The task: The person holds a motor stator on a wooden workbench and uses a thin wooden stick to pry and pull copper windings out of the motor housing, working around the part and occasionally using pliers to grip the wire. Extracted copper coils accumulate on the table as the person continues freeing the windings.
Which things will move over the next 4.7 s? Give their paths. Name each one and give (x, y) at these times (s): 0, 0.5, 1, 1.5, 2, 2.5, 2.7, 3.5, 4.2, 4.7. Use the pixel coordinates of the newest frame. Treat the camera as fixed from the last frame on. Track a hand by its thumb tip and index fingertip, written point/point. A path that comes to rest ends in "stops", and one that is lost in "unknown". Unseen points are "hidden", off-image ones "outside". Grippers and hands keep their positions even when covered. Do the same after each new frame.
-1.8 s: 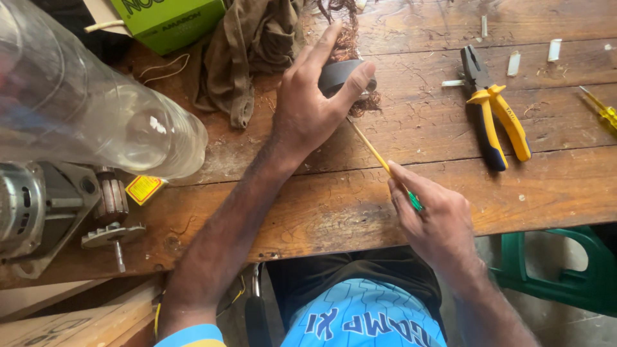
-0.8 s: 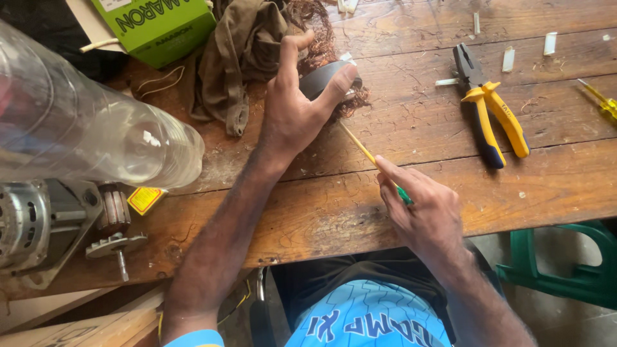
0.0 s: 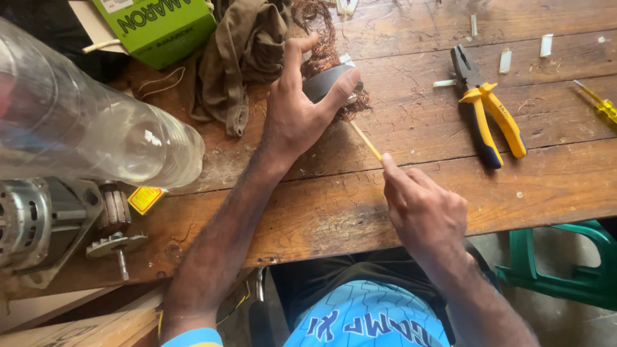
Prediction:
grey motor stator with copper windings: (330, 85) (328, 84) (330, 82) (324, 76) (324, 64) (319, 56) (313, 61) (334, 78) (333, 79) (354, 84)
long yellow-shafted screwdriver with green handle: (385, 162) (377, 165) (372, 168) (373, 154) (370, 124) (349, 143) (355, 121) (376, 161) (379, 153) (392, 146)
left hand: (353, 78)/(318, 39) (352, 76)/(316, 38) (359, 74)/(303, 17) (348, 76)/(313, 43) (348, 60)/(313, 44) (332, 54)/(303, 38) (330, 44)/(303, 31) (350, 86)/(326, 36) (347, 90)/(329, 44) (370, 96)/(352, 52)
right hand: (386, 184)/(384, 158) (381, 186)/(380, 159) (378, 182)/(370, 157) (377, 168)/(371, 155) (391, 140)/(393, 160) (354, 167)/(358, 129) (365, 151)/(369, 114) (378, 176)/(378, 150) (383, 168)/(375, 142) (393, 151)/(380, 128)

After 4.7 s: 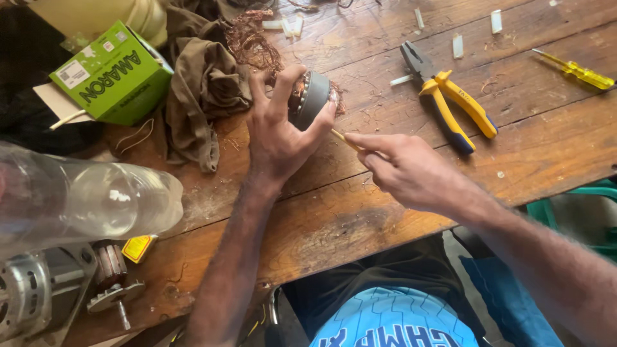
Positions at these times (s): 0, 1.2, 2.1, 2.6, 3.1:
grey motor stator with copper windings: (310, 99) (284, 80) (281, 84) (306, 79) (307, 93)
long yellow-shafted screwdriver with green handle: (362, 150) (328, 154) (318, 154) (342, 156) (462, 180)
left hand: (329, 107)/(302, 70) (300, 77)/(272, 58) (291, 75)/(269, 64) (326, 73)/(294, 57) (323, 92)/(293, 61)
right hand: (363, 155)/(349, 134) (326, 162)/(316, 136) (311, 160)/(312, 130) (340, 164)/(330, 145) (456, 201)/(461, 170)

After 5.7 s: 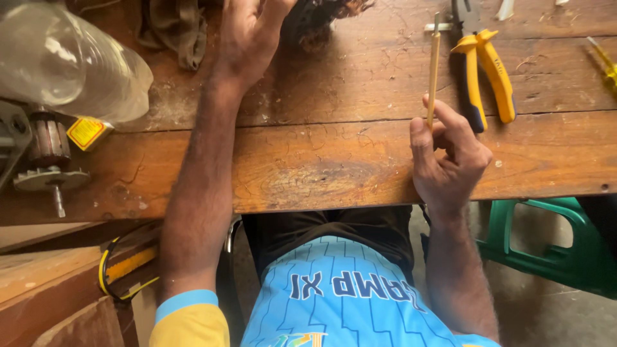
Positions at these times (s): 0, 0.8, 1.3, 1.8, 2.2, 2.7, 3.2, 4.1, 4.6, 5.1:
grey motor stator with copper windings: hidden (314, 9) outside outside outside outside outside outside stops
long yellow-shafted screwdriver with green handle: (431, 108) (421, 111) (373, 88) (344, 81) (335, 72) (333, 73) (332, 72) (369, 85) (381, 56) (386, 47)
right hand: (419, 119)/(430, 99) (411, 123)/(421, 101) (374, 110)/(376, 81) (343, 107)/(343, 74) (343, 103)/(342, 70) (344, 111)/(343, 70) (342, 113)/(343, 68) (366, 99)/(369, 71) (390, 69)/(381, 52) (393, 50)/(384, 46)

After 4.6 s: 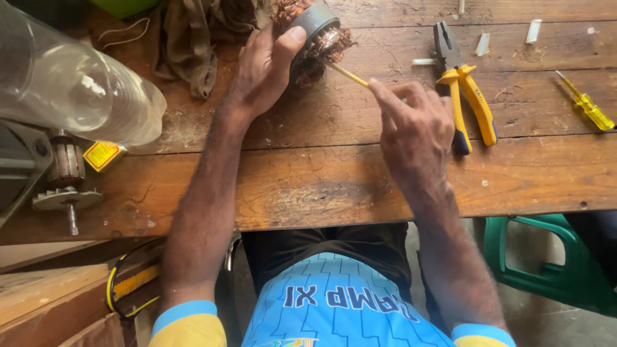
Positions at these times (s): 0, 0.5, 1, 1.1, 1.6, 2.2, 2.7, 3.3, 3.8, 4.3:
long yellow-shafted screwdriver with green handle: (373, 87) (377, 80) (385, 88) (382, 89) (378, 83) (388, 71) (399, 75) (387, 81) (364, 102) (336, 109)
left hand: (303, 28)/(302, 19) (304, 26)/(307, 25) (301, 28)/(300, 18) (301, 26)/(303, 7) (302, 25)/(298, 15) (302, 26)/(304, 14) (301, 30)/(308, 21) (300, 29)/(300, 19) (306, 29)/(313, 36) (308, 19)/(310, 42)
right hand: (381, 99)/(373, 83) (383, 82)/(375, 78) (386, 93)/(387, 84) (382, 95)/(385, 84) (376, 86)/(377, 75) (379, 70)/(385, 75) (397, 79)/(399, 83) (383, 81)/(388, 86) (363, 112)/(363, 105) (337, 129)/(342, 107)

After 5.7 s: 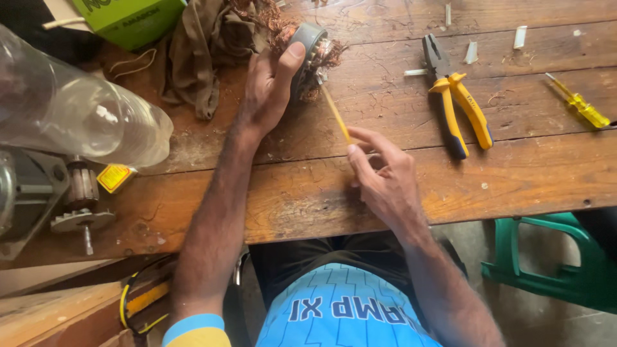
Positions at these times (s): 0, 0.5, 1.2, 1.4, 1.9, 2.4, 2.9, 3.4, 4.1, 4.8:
grey motor stator with copper windings: (307, 55) (301, 61) (299, 59) (300, 60) (297, 54) (302, 66) (298, 64) (298, 70) (305, 70) (306, 69)
long yellow-shafted screwdriver with green handle: (348, 140) (354, 141) (352, 143) (351, 143) (351, 142) (362, 140) (365, 140) (369, 142) (347, 77) (361, 53)
left hand: (299, 46)/(302, 61) (288, 52)/(297, 42) (295, 68)/(299, 54) (308, 64)/(301, 55) (299, 41)/(289, 53) (316, 124)/(302, 99) (289, 87)/(298, 30) (300, 102)/(297, 38) (302, 116)/(307, 44) (312, 112)/(298, 37)
right hand: (347, 151)/(347, 126) (355, 152)/(355, 130) (350, 153)/(351, 130) (349, 153)/(351, 130) (349, 153)/(350, 130) (358, 151)/(364, 123) (361, 151)/(368, 121) (365, 154)/(371, 132) (319, 97)/(333, 39) (355, 69)/(356, 44)

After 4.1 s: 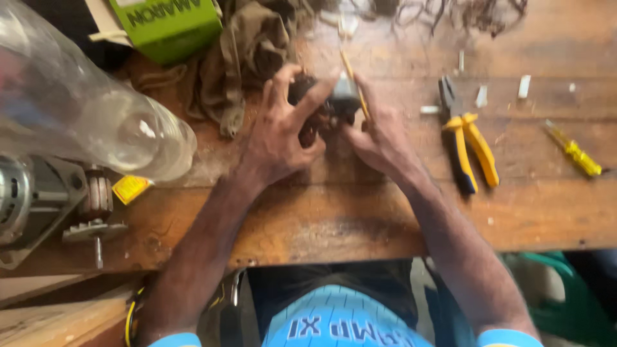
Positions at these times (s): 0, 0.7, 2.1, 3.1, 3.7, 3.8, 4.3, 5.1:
grey motor stator with copper windings: (327, 98) (331, 99) (345, 97) (348, 102) (344, 100) (345, 97) stops
long yellow-shafted screwdriver with green handle: (364, 108) (382, 88) (429, 134) (431, 143) (431, 137) (428, 132) (427, 130) (433, 133)
left hand: (318, 141)/(335, 76) (330, 139)/(330, 71) (344, 142)/(347, 70) (345, 146)/(359, 82) (337, 139)/(347, 70) stops
right hand: (336, 124)/(354, 72) (376, 103)/(376, 79) (385, 130)/(401, 124) (385, 135)/(403, 126) (391, 135)/(403, 125) (390, 133)/(401, 124) (386, 131)/(399, 123) (382, 131)/(406, 130)

